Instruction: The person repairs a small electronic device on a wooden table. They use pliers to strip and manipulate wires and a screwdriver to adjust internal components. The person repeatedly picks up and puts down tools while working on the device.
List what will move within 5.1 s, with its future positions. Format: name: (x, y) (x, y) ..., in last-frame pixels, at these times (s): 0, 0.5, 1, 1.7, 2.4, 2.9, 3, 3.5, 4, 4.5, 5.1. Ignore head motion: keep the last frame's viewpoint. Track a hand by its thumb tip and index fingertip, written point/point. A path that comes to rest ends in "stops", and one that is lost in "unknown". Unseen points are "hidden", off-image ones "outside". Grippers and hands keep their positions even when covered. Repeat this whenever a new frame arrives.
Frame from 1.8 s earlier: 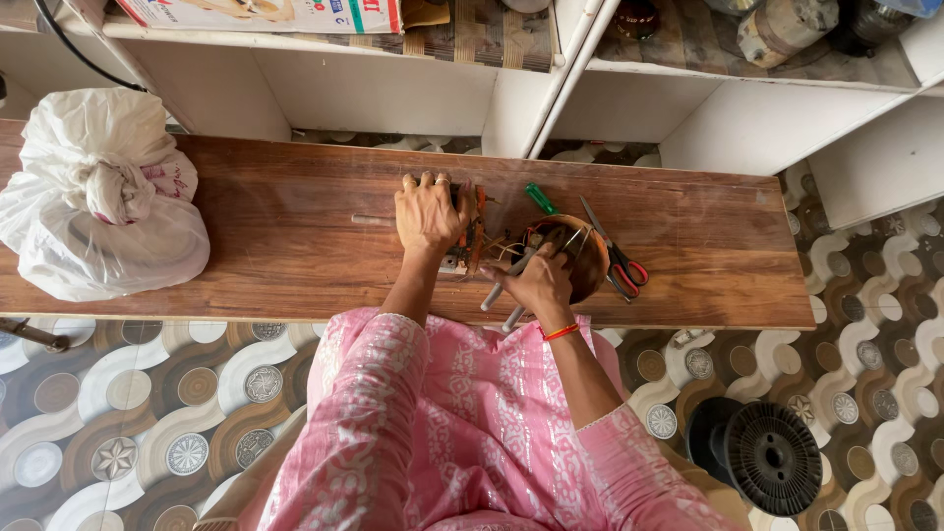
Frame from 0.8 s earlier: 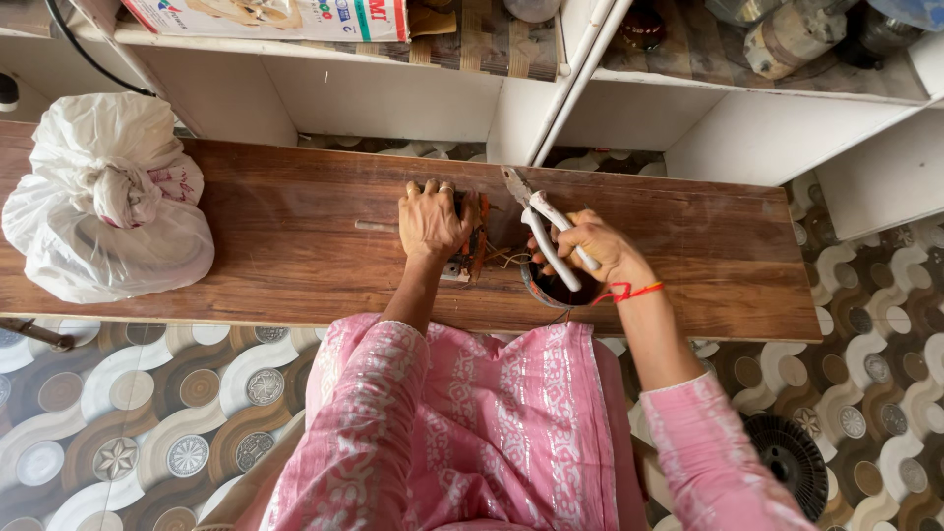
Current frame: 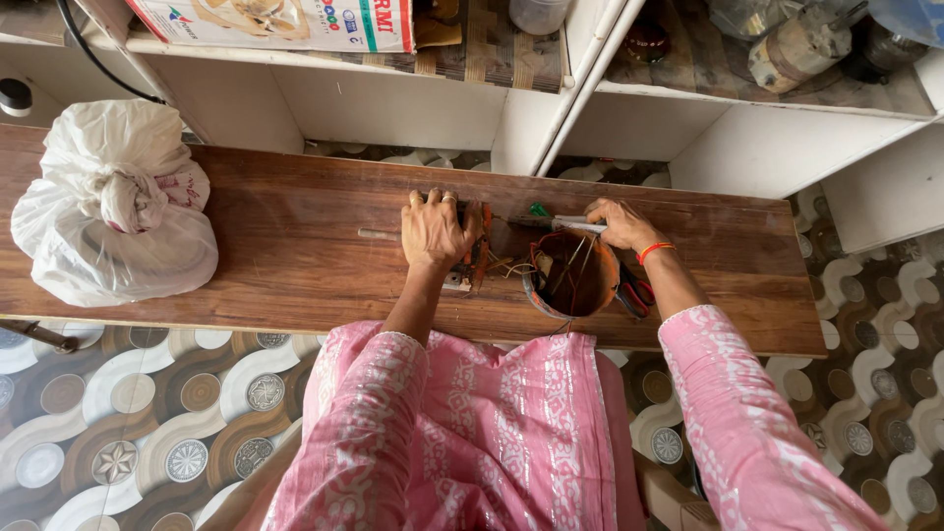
white-handled pliers: (561, 223) (567, 234) (566, 234) (566, 234) (566, 234) (556, 236) (557, 233) (575, 216) (552, 272) stops
scissors with red and black handles: (627, 280) (627, 280) (626, 280) (641, 259) (648, 299) stops
left hand: (476, 202)/(445, 206) (479, 206)/(447, 210) (477, 205)/(447, 206) (479, 210)/(447, 205) (495, 236)/(454, 211) (499, 255)/(457, 205) (500, 258)/(457, 205) (482, 258)/(459, 203) stops
right hand: (605, 238)/(587, 224) (630, 237)/(630, 232) (644, 276)/(637, 265) (646, 272)/(652, 260) (642, 232)/(651, 223) (605, 248)/(583, 219) (608, 243)/(583, 218) (605, 261)/(596, 254) (600, 300)/(574, 298) (599, 298)/(571, 295) (592, 296)/(576, 295)

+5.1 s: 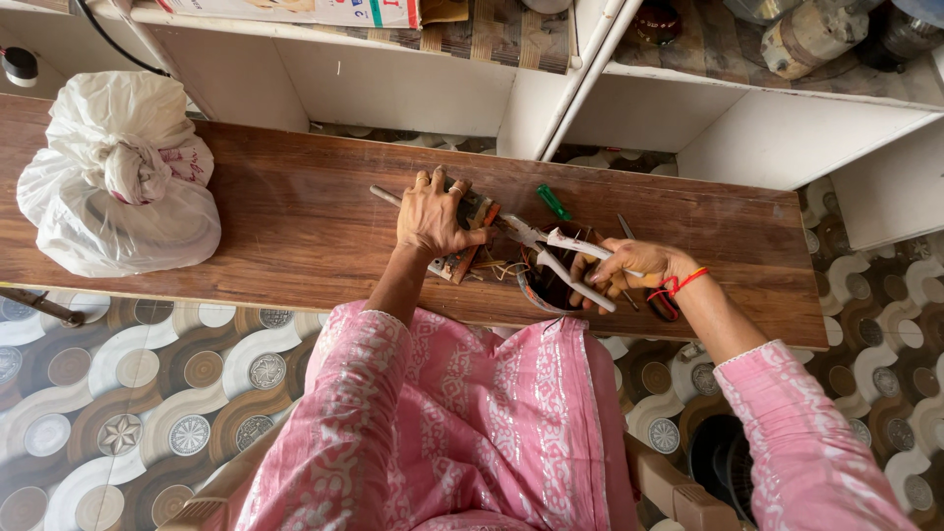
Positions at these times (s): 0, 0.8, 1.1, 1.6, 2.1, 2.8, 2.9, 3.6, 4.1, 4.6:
right hand: (594, 279)/(577, 278) (595, 293)/(592, 297) (583, 286)/(590, 281) (591, 283)/(581, 263) (589, 285)/(590, 275) (590, 271)/(597, 233) (596, 269)/(599, 245) (601, 291)/(590, 286) (599, 286)/(578, 288) (596, 285)/(583, 281)

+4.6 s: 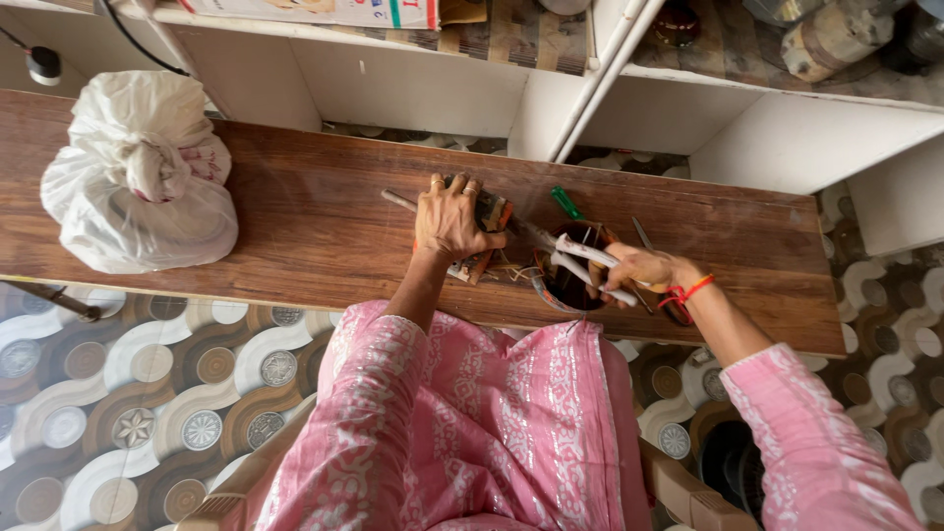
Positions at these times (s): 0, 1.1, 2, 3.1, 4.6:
white-handled pliers: (566, 252) (567, 249) (610, 223) (616, 235) (616, 235)
left hand: (502, 240)/(473, 180) (501, 241)/(472, 182) (501, 238)/(464, 187) (482, 201)/(465, 183) (479, 201)/(462, 188)
right hand: (607, 288)/(594, 284) (611, 282)/(592, 282) (641, 260)/(633, 234) (516, 206)/(509, 217) (542, 221)/(518, 210)

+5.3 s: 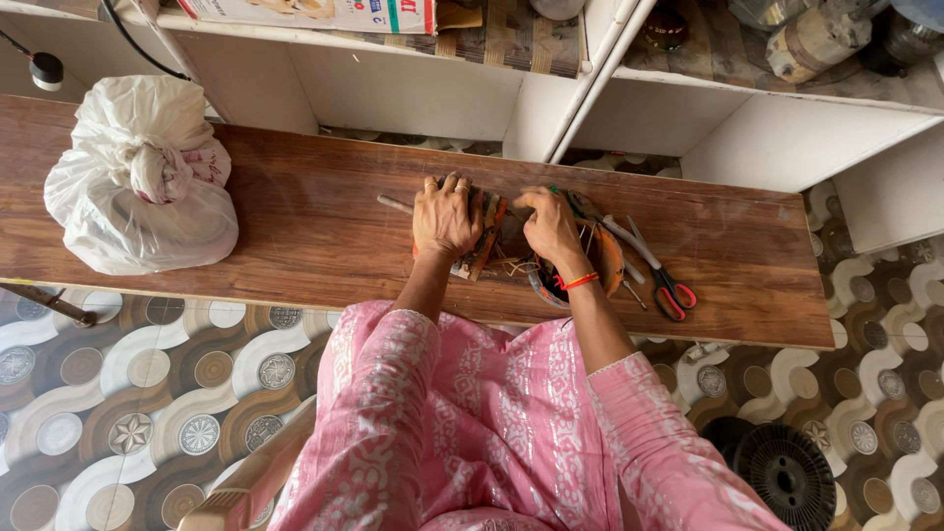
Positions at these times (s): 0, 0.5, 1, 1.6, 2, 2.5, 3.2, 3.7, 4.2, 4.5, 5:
left hand: (479, 196)/(463, 184) (477, 197)/(462, 183) (478, 197)/(463, 183) (477, 196)/(462, 183) (479, 195)/(462, 185) (478, 197)/(461, 186) (478, 197)/(461, 185) (477, 197)/(461, 184) (478, 199)/(442, 180) (495, 195)/(438, 166) (489, 194)/(444, 183)
right hand: (538, 220)/(518, 206) (539, 224)/(513, 213) (538, 221)/(517, 205) (512, 210)/(517, 219) (513, 221)/(515, 205) (511, 220)/(515, 207) (512, 218)/(512, 206) (518, 216)/(516, 211) (516, 215)/(519, 217) (516, 217)/(523, 218) (526, 212)/(523, 224)

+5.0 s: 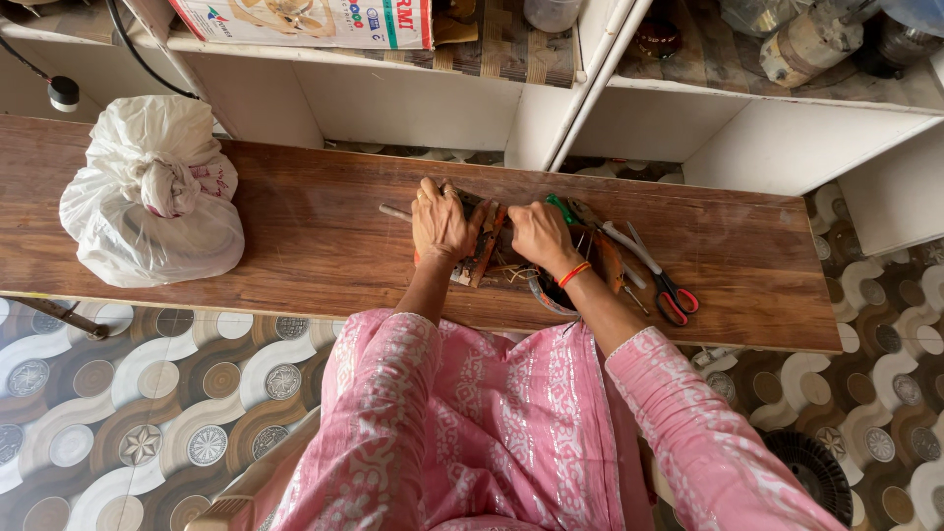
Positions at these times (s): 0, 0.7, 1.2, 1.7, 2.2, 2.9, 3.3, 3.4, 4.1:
right hand: (526, 218)/(523, 230) (519, 222)/(521, 222) (519, 231)/(514, 209) (516, 226)/(517, 210) (516, 221)/(513, 217) (513, 226)/(513, 214) (513, 225)/(517, 223) stops

